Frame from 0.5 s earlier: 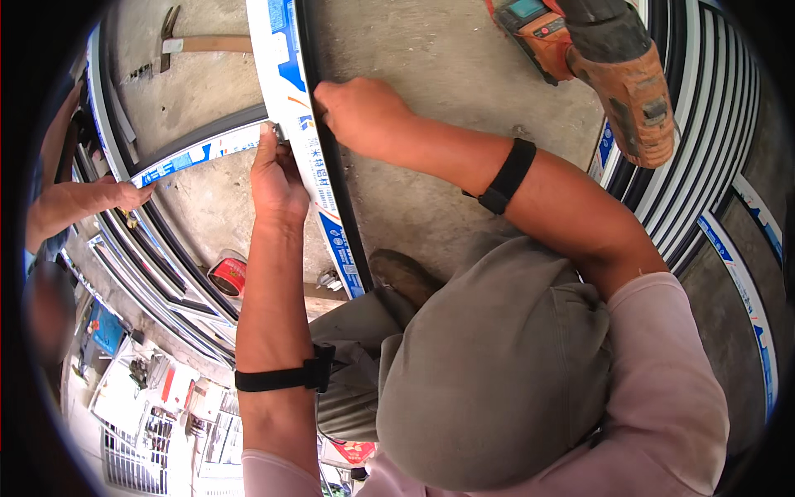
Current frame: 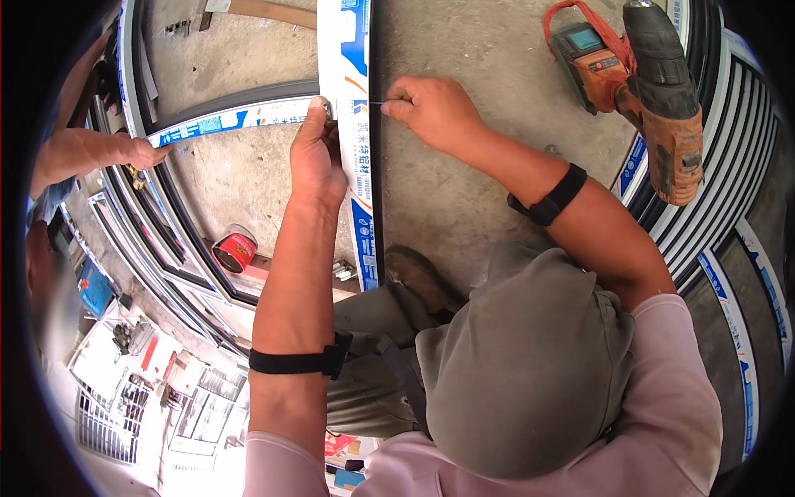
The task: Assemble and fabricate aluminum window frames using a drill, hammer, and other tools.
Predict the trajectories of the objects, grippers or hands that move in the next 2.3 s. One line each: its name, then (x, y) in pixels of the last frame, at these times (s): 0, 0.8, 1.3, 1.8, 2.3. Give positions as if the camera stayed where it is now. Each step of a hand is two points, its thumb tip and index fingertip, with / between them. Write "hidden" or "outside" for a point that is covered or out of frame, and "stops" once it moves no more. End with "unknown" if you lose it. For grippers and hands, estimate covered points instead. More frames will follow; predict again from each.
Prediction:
left hand: (320, 101)/(344, 98) (335, 92)/(353, 93) stops
right hand: (393, 109)/(403, 101) (469, 128)/(473, 120) (395, 113)/(388, 97) (394, 99)/(380, 91) (395, 106)/(383, 101)

